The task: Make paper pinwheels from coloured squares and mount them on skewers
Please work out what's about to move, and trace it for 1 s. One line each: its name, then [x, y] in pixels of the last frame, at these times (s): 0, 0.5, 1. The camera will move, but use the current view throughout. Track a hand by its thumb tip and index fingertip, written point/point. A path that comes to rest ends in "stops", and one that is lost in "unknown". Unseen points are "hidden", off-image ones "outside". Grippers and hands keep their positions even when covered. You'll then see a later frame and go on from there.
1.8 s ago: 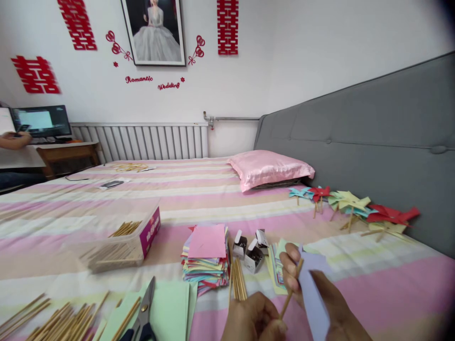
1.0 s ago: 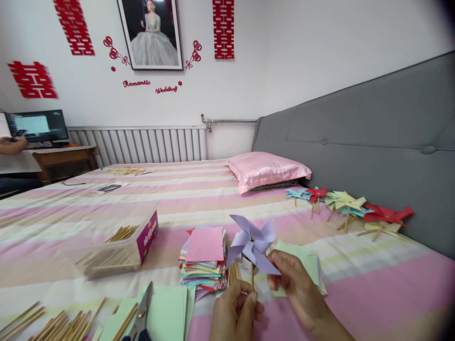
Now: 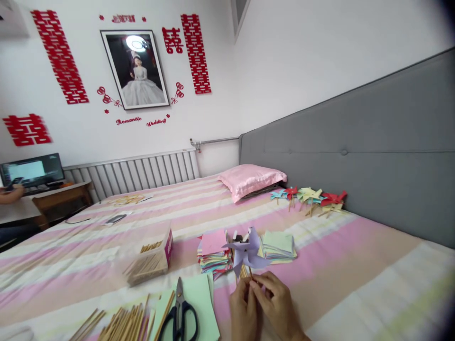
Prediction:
lavender paper pinwheel on a skewer: [245, 251] [249, 241] [247, 242]
left hand: [253, 283]/[259, 283] [255, 287]/[260, 291] [251, 289]/[259, 294]

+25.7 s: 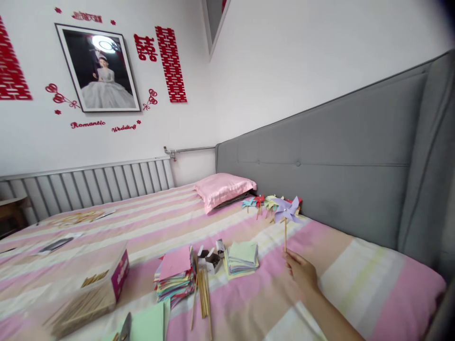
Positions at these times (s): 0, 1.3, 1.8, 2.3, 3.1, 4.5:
pink paper square: [174, 262] [174, 262] [174, 262] [174, 262] [179, 262] [193, 258]

